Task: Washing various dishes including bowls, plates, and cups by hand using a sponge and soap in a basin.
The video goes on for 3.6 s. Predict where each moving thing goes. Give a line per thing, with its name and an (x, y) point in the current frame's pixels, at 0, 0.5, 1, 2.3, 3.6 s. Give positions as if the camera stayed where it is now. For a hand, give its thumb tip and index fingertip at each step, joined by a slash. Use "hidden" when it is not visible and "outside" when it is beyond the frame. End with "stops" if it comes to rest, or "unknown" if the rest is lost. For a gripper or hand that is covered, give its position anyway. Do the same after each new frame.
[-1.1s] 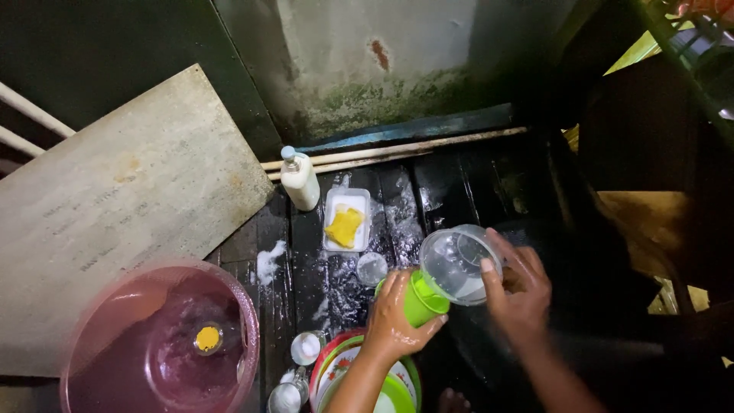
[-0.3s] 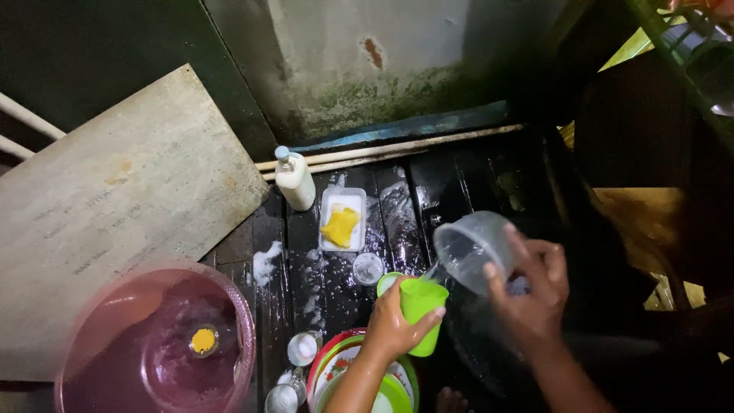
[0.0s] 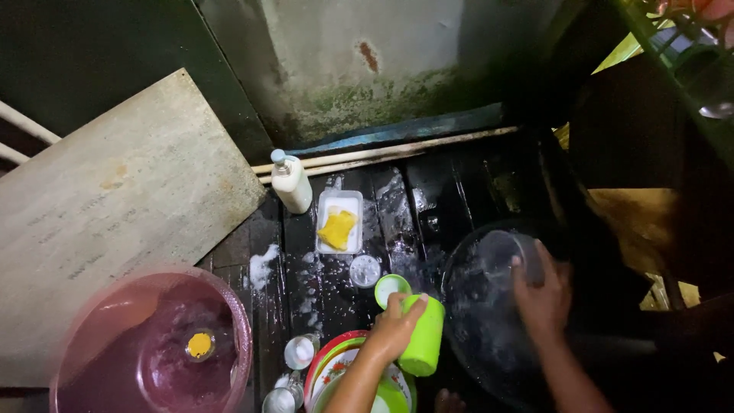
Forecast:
green plastic cup: (421, 335) (412, 296) (414, 291) (417, 307) (392, 318)
clear round plastic container: (508, 259) (491, 274) (476, 287) (446, 279) (481, 271)
left hand: (424, 297)/(410, 296) (397, 273)/(384, 266) (409, 280)/(392, 270) (442, 328)/(401, 276) (393, 292)/(377, 286)
right hand: (515, 263)/(537, 242) (525, 290)/(523, 280) (508, 288)/(505, 270) (476, 275)/(477, 249) (472, 291)/(500, 252)

